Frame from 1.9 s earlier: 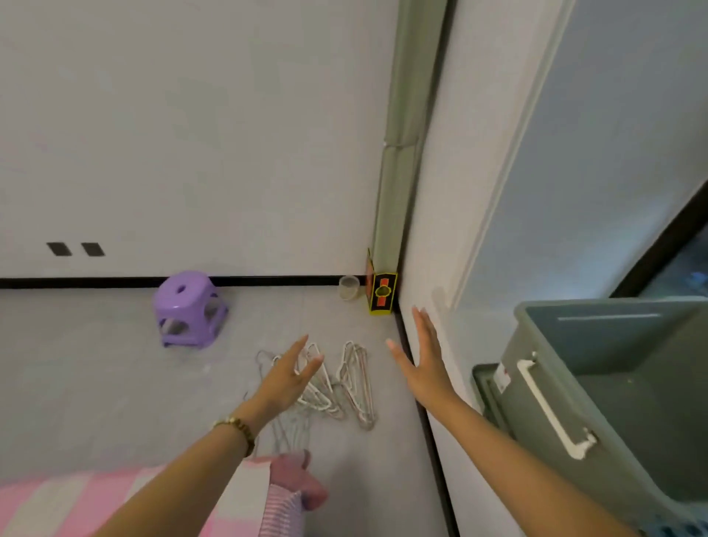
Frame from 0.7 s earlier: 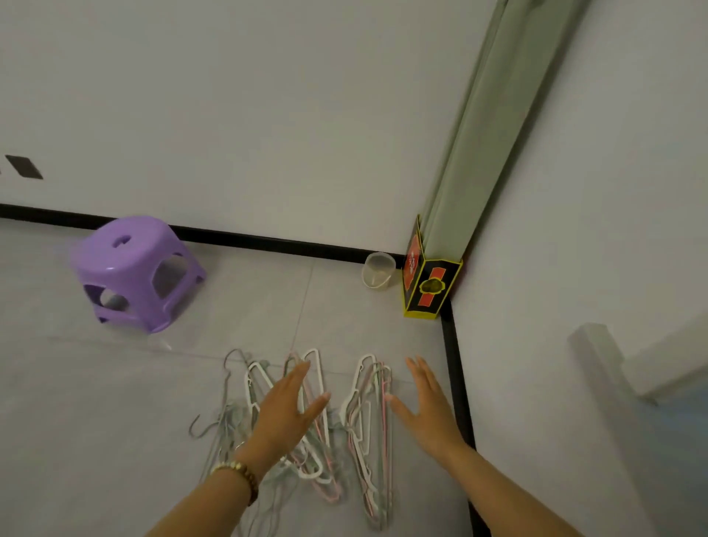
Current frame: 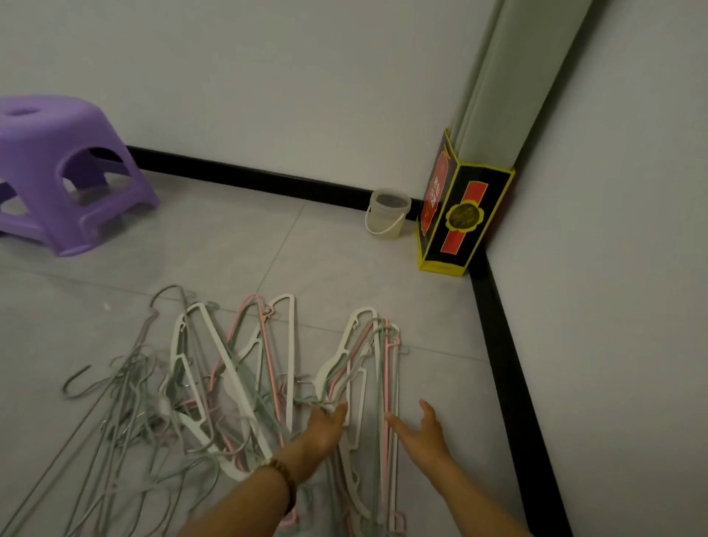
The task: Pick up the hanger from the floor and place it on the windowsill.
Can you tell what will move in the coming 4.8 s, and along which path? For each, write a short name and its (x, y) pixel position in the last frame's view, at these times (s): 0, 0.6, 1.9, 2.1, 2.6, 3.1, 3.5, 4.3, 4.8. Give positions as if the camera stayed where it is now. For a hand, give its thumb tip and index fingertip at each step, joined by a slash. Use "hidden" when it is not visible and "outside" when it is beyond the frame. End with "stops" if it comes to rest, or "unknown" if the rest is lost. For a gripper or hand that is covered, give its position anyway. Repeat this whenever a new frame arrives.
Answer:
bunch of white, pink and green plastic hangers: (363, 415) (387, 431) (417, 392) (362, 406) (337, 412) (353, 378) (373, 396) (394, 402) (403, 395)
bunch of thin grey-green hangers with a pink and a white one: (210, 410) (210, 410) (210, 410) (210, 410) (210, 410) (210, 410) (258, 416) (274, 410) (280, 413)
left hand: (347, 399)/(330, 397) (347, 414)/(349, 417) (312, 390)/(339, 416) (271, 393)/(292, 396) (262, 406)/(273, 395) (286, 419)/(264, 402) (306, 438)/(297, 465) (324, 423)/(311, 451) (320, 423)/(304, 456)
right hand: (385, 411)/(419, 401) (400, 421)/(404, 442) (429, 375)/(437, 406) (377, 379)/(382, 406) (348, 406)/(358, 404) (369, 370)/(360, 383) (388, 383)/(376, 396) (413, 387)/(399, 401) (421, 381)/(406, 396)

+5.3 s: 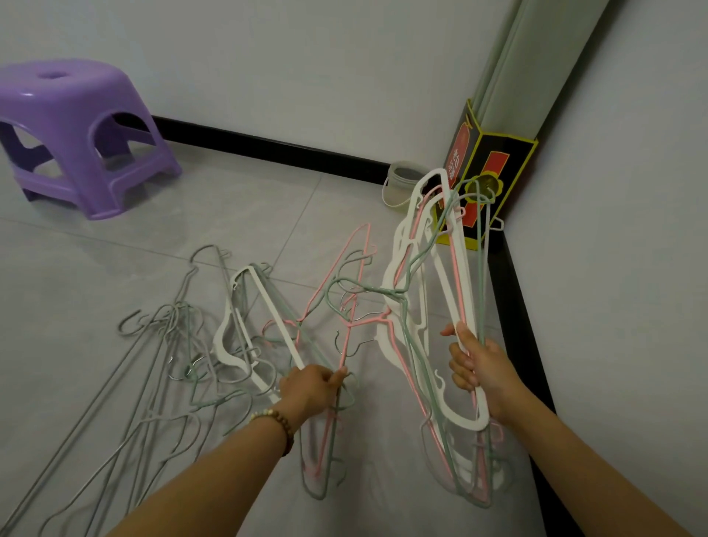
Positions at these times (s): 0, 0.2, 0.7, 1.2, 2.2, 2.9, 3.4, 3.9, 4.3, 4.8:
bunch of white, pink and green plastic hangers: (437, 332) (440, 334) (449, 353) (449, 342) (443, 297) (465, 322) (474, 327) (471, 322) (477, 154) hidden
bunch of thin grey-green hangers with a pink and a white one: (315, 354) (315, 354) (315, 344) (316, 333) (319, 340) (330, 338) (337, 345) (284, 333) stops
left hand: (345, 363)/(337, 391) (346, 362)/(341, 394) (341, 338)/(341, 367) (335, 325)/(339, 354) (333, 341)/(341, 364) (330, 310)/(356, 317) (336, 298)/(385, 311) (341, 279)/(374, 305) (401, 140)/(457, 219) unknown
right hand: (456, 321)/(439, 335) (461, 325)/(443, 337) (468, 339)/(450, 350) (458, 339)/(456, 349) (462, 305)/(460, 319) (480, 306)/(466, 313) (484, 320)/(480, 332) (486, 319)/(485, 325) (482, 160)/(476, 165) unknown

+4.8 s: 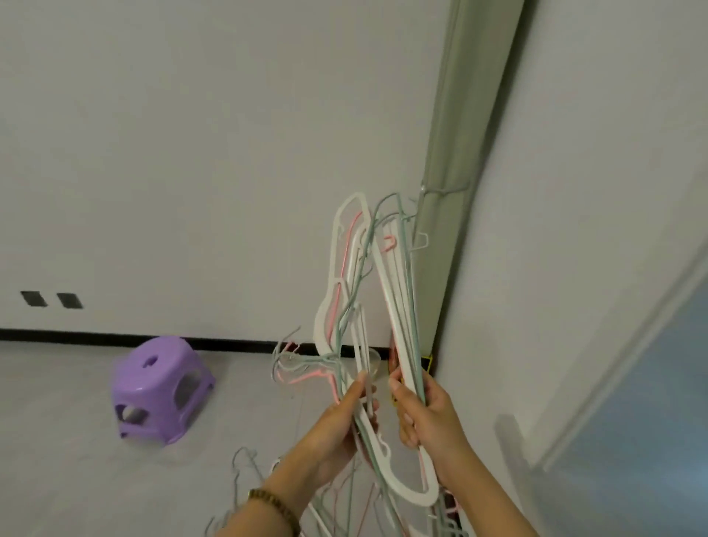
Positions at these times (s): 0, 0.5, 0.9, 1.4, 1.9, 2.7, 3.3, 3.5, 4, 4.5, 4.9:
left hand: (370, 376)/(382, 398) outside unknown
right hand: (390, 383)/(389, 383) outside unknown

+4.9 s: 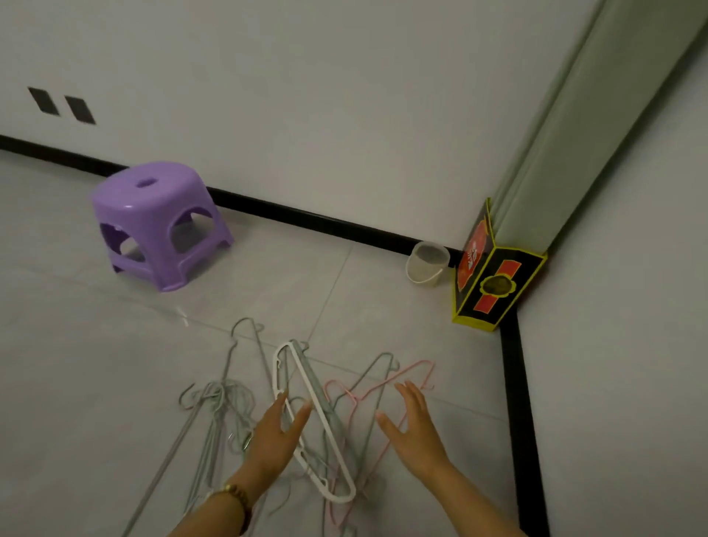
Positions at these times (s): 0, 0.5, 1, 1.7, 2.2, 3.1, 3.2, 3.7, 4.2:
bunch of thin grey-green hangers with a pink and a white one: (310, 426) (306, 439) (342, 429) (374, 444) (318, 454) (280, 471) (284, 472) (288, 476) (294, 462)
left hand: (315, 399)/(292, 390) (299, 436)/(290, 442) (304, 441)/(307, 431) (326, 451)/(330, 446) (287, 443)/(287, 430) (250, 447)/(267, 463) (259, 441)/(280, 450) (252, 421)/(272, 431) (245, 405)/(272, 391)
right hand: (376, 409)/(396, 379) (333, 451)/(345, 436) (370, 434)/(371, 451) (367, 465)/(379, 460) (351, 443)/(384, 426) (312, 433)/(313, 436) (301, 449)/(301, 452) (317, 428)/(308, 443) (319, 405)/(299, 408)

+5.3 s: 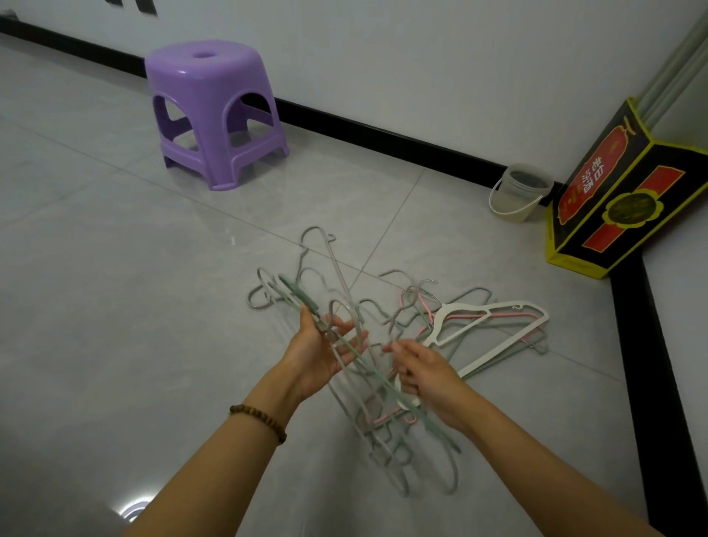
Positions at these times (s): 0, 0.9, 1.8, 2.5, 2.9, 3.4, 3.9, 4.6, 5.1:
bunch of thin grey-green hangers with a pink and a white one: (371, 371) (380, 363) (410, 343) (418, 342) (451, 342) (474, 335) (467, 363) (449, 366) (470, 339)
left hand: (309, 301)/(342, 325) (327, 310)/(369, 313) (311, 314)/(328, 324) (296, 289)/(312, 288) (315, 294)/(332, 299) (467, 327)/(476, 336) (393, 332)/(405, 356) (372, 333)/(402, 355) (385, 299)/(407, 298)
right hand: (391, 344)/(380, 353) (398, 307)/(381, 304) (412, 314)/(402, 315) (447, 300)/(428, 304) (463, 296)/(460, 293) (462, 296)/(478, 284) (464, 328)/(463, 320) (408, 345)/(444, 349) (442, 319)/(448, 317)

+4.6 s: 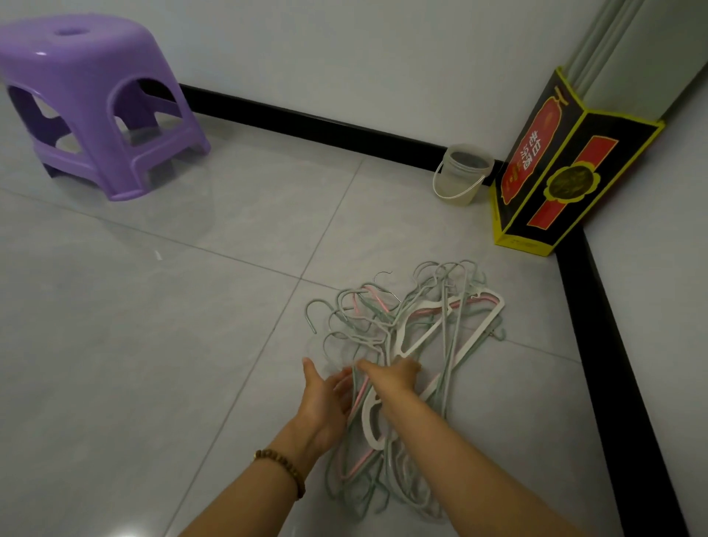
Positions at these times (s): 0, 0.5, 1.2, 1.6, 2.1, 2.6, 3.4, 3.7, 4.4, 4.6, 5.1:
bunch of thin grey-green hangers with a pink and a white one: (404, 376) (420, 352) (404, 434) (411, 439) (423, 442) (409, 427) (405, 434) (404, 418) hidden hidden hidden
left hand: (312, 355)/(352, 372) (315, 319)/(345, 311) (432, 419)/(430, 407) (433, 394)/(431, 378) (404, 384)/(394, 354) (401, 397)/(426, 387) (411, 408)/(434, 402) (431, 376)/(434, 369) unknown
right hand: (356, 361)/(397, 357) (386, 333)/(391, 329) (384, 473)/(381, 441) (399, 461)/(394, 429) (447, 404)/(451, 409) (390, 415)/(405, 377) (379, 424)/(397, 383) (381, 414)/(395, 361) unknown

